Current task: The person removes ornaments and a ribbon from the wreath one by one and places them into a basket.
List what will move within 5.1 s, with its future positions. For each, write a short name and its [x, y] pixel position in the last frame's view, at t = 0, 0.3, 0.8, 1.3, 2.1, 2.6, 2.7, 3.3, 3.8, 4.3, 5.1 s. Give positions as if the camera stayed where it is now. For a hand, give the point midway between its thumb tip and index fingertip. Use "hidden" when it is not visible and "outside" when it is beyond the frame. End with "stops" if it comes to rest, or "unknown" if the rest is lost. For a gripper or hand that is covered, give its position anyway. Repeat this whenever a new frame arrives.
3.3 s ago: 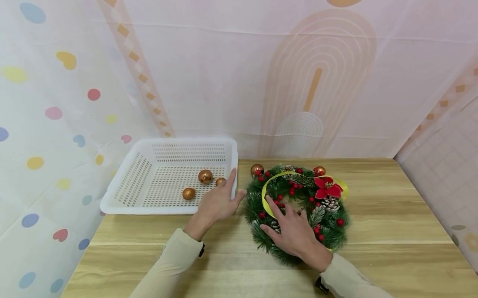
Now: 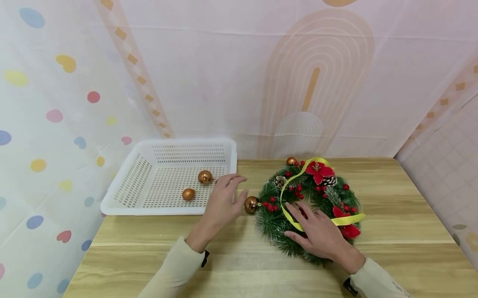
shiny copper ball ornament: [252, 204] [252, 204] [253, 203] [251, 203] [251, 201] [252, 200] [253, 201] [254, 203] [254, 206] [251, 206] [254, 216]
left hand: [236, 185] [250, 193] [247, 196] [245, 196] [242, 198] [245, 197] [245, 197] [247, 198] [246, 199] [246, 199] [252, 212]

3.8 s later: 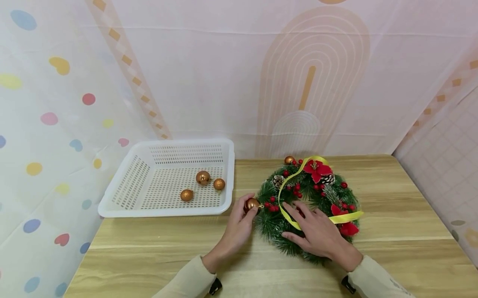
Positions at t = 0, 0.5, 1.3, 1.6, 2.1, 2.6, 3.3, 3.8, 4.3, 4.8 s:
shiny copper ball ornament: [252, 205] [249, 206] [252, 216] [256, 217] [258, 220] [257, 220] [238, 200] [219, 184] [202, 177] [197, 177]
left hand: [244, 199] [245, 199] [251, 212] [254, 211] [258, 217] [256, 218] [237, 197] [217, 181] [200, 174] [196, 173]

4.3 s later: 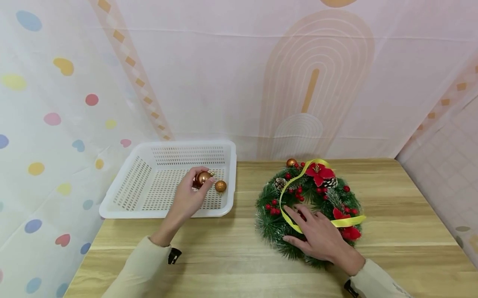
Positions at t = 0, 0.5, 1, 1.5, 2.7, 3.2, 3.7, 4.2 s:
shiny copper ball ornament: [203, 179] [199, 179] [197, 180] [213, 198] hidden hidden hidden hidden
matte gold ball ornament: [292, 163] [292, 163] [292, 163] [292, 163] [283, 165] [278, 165] stops
left hand: [202, 175] [198, 175] [195, 175] [202, 173] [228, 179] stops
right hand: [272, 221] [272, 220] [272, 221] [272, 221] [276, 230] [278, 219] [267, 191] [263, 201]

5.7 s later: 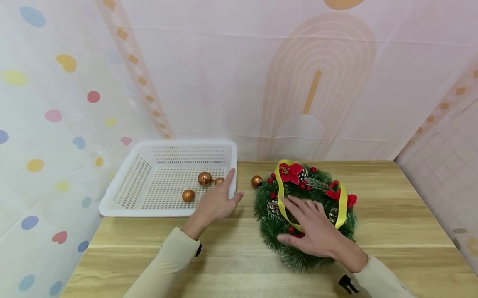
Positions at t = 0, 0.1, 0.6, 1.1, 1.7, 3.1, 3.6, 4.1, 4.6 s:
matte gold ball ornament: [257, 181] [257, 181] [257, 181] [256, 183] [251, 193] [250, 204] stops
yellow ribbon: [343, 210] [343, 210] [342, 212] [344, 214] [339, 232] stops
left hand: [228, 180] [228, 180] [228, 179] [228, 179] [229, 179] [250, 195] [254, 201] [246, 198] [242, 196]
right hand: [268, 214] [268, 203] [259, 195] [259, 201] [262, 215] [268, 219] stops

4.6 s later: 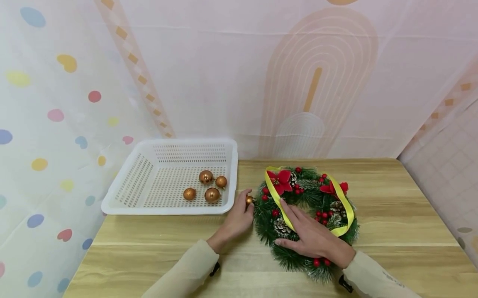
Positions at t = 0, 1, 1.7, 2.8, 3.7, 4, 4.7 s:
matte gold ball ornament: [249, 199] [250, 200] [255, 201] [256, 199] [257, 193] [244, 184] [208, 172]
left hand: [241, 195] [244, 197] [248, 198] [250, 196] [251, 188] [237, 179] [201, 167]

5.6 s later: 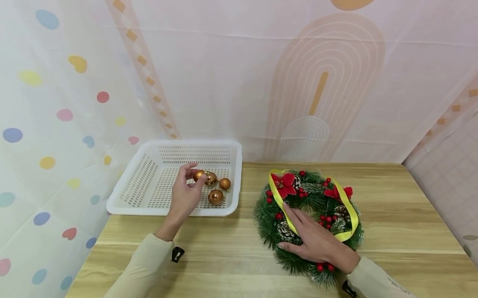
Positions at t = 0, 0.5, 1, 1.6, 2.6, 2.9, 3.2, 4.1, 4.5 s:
matte gold ball ornament: [199, 175] [193, 171] [188, 166] stops
yellow ribbon: [342, 237] [342, 237] [342, 237] [342, 237] [324, 242] [325, 242] [325, 242] [304, 234] [306, 232]
left hand: [192, 170] [196, 170] [225, 182] [231, 188] [230, 188] [230, 188] [231, 188] [227, 195] [222, 200]

